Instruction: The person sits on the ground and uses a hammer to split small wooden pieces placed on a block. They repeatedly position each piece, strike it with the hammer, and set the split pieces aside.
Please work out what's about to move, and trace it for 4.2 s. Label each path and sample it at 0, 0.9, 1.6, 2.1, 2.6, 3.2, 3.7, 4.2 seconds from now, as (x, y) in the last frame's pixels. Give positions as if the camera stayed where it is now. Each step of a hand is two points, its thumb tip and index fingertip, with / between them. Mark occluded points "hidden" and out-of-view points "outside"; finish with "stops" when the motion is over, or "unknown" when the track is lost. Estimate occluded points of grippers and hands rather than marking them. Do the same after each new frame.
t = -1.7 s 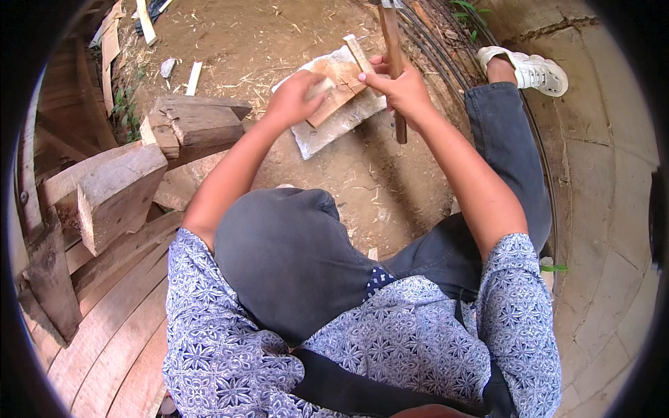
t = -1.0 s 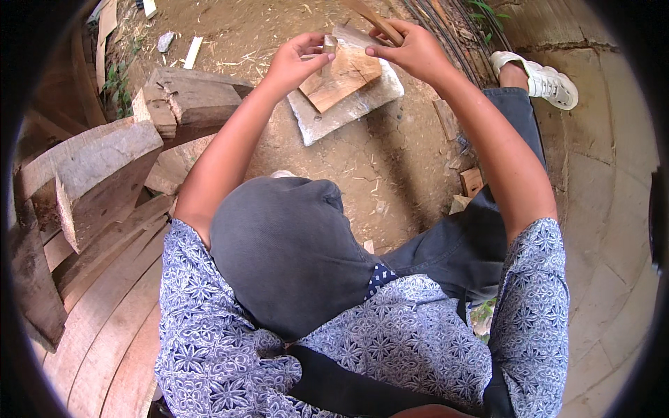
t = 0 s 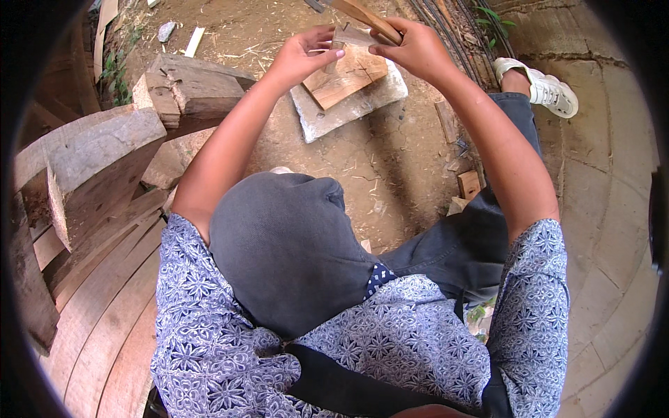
claw hammer with wooden handle: (368, 18) (360, 21) (363, 23) (363, 24) (363, 25) (361, 29) (357, 32) (434, 72)
short wooden strip with nail: (358, 37) (353, 36) (355, 38) (356, 39) (358, 38) (356, 42) (356, 46) (379, 50)
left hand: (342, 52)/(332, 31) (340, 51)/(332, 26) (341, 51)/(330, 33) (344, 52)/(336, 34) (345, 56)/(337, 32) (338, 49)/(337, 34) (337, 51)/(335, 37) (346, 54)/(349, 38)
right hand: (370, 51)/(375, 30) (368, 48)/(370, 26) (370, 49)/(373, 27) (370, 50)/(373, 28) (372, 51)/(373, 29) (371, 54)/(370, 31) (369, 59)/(372, 35) (419, 97)/(419, 80)

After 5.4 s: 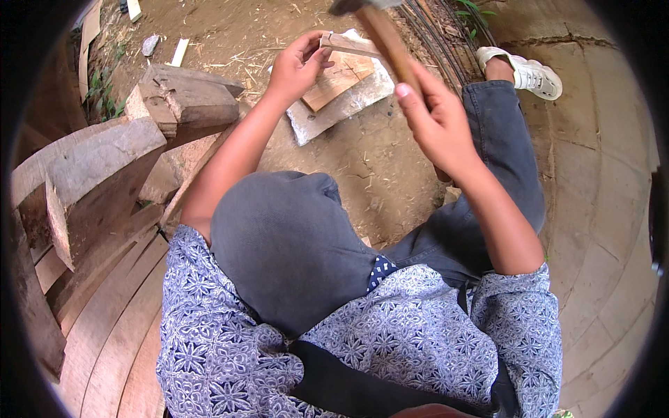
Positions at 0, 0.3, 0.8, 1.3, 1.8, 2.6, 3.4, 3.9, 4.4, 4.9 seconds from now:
claw hammer with wooden handle: (399, 63) (401, 61) (408, 63) (390, 72) (407, 53) (385, 30) (387, 37) (371, 27) (397, 66) (417, 48)
short wooden strip with nail: (356, 46) (358, 47) (361, 50) (351, 48) (363, 49) (363, 52) (370, 58) (351, 44) (338, 35) (358, 40)
short plain wooden strip: (321, 65) (322, 67) (325, 67) (325, 65) (326, 65) (330, 61) (339, 68) (324, 56) (317, 62) (322, 62)
left hand: (325, 48)/(329, 36) (327, 52)/(330, 38) (328, 53)/(332, 37) (329, 51)/(334, 38) (332, 54)/(334, 37) (346, 66)/(341, 46) (354, 76)/(353, 59) (340, 58)/(329, 41) (325, 48)/(316, 38) (330, 55)/(321, 44)
right hand: (395, 93)/(392, 64) (399, 89)/(395, 65) (405, 86)/(400, 60) (395, 93)/(394, 70) (378, 71)/(390, 51) (377, 57)/(378, 41) (386, 62)/(386, 45) (367, 46)/(368, 33) (386, 80)/(386, 57) (402, 82)/(410, 36)

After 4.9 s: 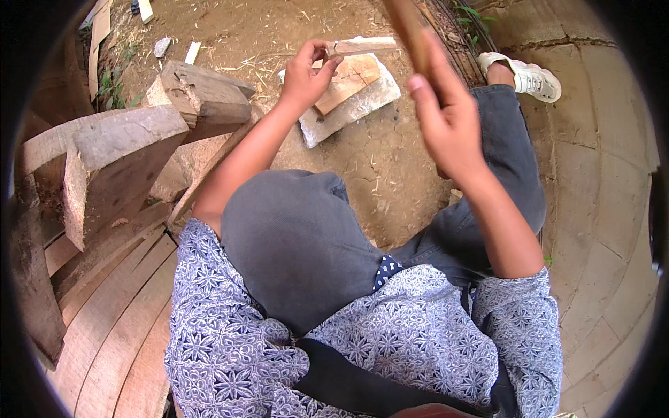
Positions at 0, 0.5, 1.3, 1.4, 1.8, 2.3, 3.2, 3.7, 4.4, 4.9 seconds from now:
claw hammer with wooden handle: (418, 50) (385, 74) (419, 43) (434, 42) (377, 76) (410, 47) (407, 65) (392, 68) (467, 59) (499, 66)
short wooden strip with nail: (363, 45) (370, 41) (359, 46) (359, 45) (369, 40) (359, 49) (363, 50) (359, 54) (408, 36) (438, 30)
short plain wooden strip: (328, 66) (329, 65) (326, 68) (327, 67) (329, 59) (326, 64) (329, 66) (328, 66) (339, 50) (371, 54)
left hand: (336, 59)/(327, 49) (339, 57)/(328, 46) (337, 62)/(327, 52) (336, 59)/(325, 48) (338, 60)/(329, 48) (337, 61)/(329, 48) (339, 63)/(332, 52) (341, 64)/(334, 51) outside/(374, 17) (425, 35)/(412, 26)
right hand: (404, 82)/(411, 40) (391, 96)/(393, 57) (408, 82)/(416, 36) (407, 82)/(415, 39) (391, 94)/(392, 52) (392, 79)/(402, 35) (391, 90)/(404, 51) (384, 99)/(387, 64) (438, 60)/(440, 59) (476, 56)/(474, 54)

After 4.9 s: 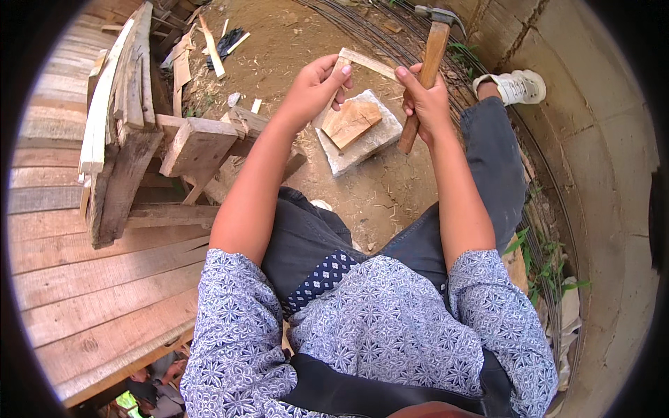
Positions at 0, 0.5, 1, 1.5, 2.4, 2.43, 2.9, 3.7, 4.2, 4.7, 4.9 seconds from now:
claw hammer with wooden handle: (429, 71) (434, 73) (438, 71) (436, 72) (430, 92) (427, 104) (421, 123) (418, 127) (417, 118) (413, 124) (402, 130)
short wooden strip with nail: (369, 64) (376, 61) (377, 59) (375, 62) (382, 96) (385, 101) (394, 108) (394, 113) (391, 108) (389, 111) (379, 120)
short plain wooden strip: (330, 91) (339, 74) (343, 71) (344, 74) (356, 120) (360, 122) (363, 99) (363, 91) (357, 95) (356, 99) (351, 103)
wooden strip with protruding nail: hidden hidden hidden hidden hidden hidden hidden (49, 199) (290, 99) (322, 97) (324, 96)
left hand: (352, 70)/(355, 67) (360, 68)/(358, 55) (359, 66)/(360, 56) (362, 66)/(358, 71) (334, 60)/(331, 61) (330, 57)/(330, 62) (69, 200)/(71, 195) (55, 210)/(50, 201) (281, 101)/(236, 85) (313, 83)/(307, 80) (312, 82)/(310, 79)
right hand: (399, 70)/(413, 71) (403, 68)/(418, 70) (405, 66)/(420, 69) (405, 65)/(418, 70) (402, 93)/(413, 97) (403, 95)/(412, 99) (406, 103)/(408, 114) (402, 106)/(401, 116) (398, 105)/(401, 115) (392, 110)/(401, 121) (381, 121)/(392, 129)

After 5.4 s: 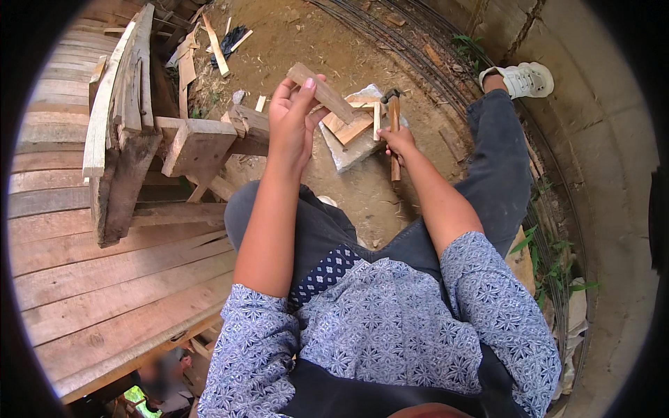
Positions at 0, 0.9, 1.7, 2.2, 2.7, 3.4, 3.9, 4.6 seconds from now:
claw hammer with wooden handle: (395, 131) (410, 110) (376, 106) (351, 112) (341, 114) (352, 120) (358, 137) (358, 131)
wooden strip with protruding nail: (322, 93) (327, 86) (348, 129) (351, 129) (349, 128) (358, 140) stops
left hand: (311, 82)/(309, 74) (314, 66)/(323, 71) (337, 120)/(333, 117) (342, 124)/(332, 122) (342, 123)/(332, 122) (326, 112)/(327, 116) (324, 113)/(333, 122) (322, 114)/(328, 124)
right hand: (378, 131)/(385, 132) (407, 86)/(395, 106) (362, 100)/(370, 95) (337, 104)/(348, 100) (324, 106)/(337, 101) (358, 114)/(362, 111) (380, 135)/(391, 140) (382, 125)/(392, 132)

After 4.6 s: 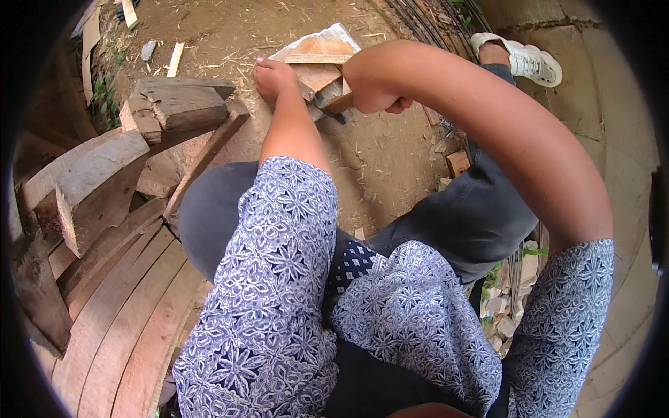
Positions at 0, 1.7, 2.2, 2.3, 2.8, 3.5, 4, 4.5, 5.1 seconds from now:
claw hammer with wooden handle: (341, 100) (335, 95) (352, 72) (331, 74) (344, 75) (344, 68) (349, 68) (336, 66) (342, 60)
wooden strip with protruding nail: (304, 90) (305, 92) (316, 87) (303, 91) (314, 87) (312, 83) (317, 84) (310, 82) (299, 73)
left hand: (259, 59)/(267, 69) (262, 62)/(267, 62) (264, 63)/(277, 67) (255, 65)/(269, 68) (256, 70)/(277, 70) (251, 75)/(275, 71) (257, 74)/(280, 73) (251, 75)/(275, 77) (261, 63)/(270, 72)
right hand: (379, 96)/(392, 107) (365, 92)/(379, 92) (351, 56)/(357, 64) (338, 57)/(342, 65) (344, 55)/(347, 61) (343, 51)/(344, 54) (352, 53)/(360, 59) (337, 45)/(347, 52) (349, 65)/(384, 50)

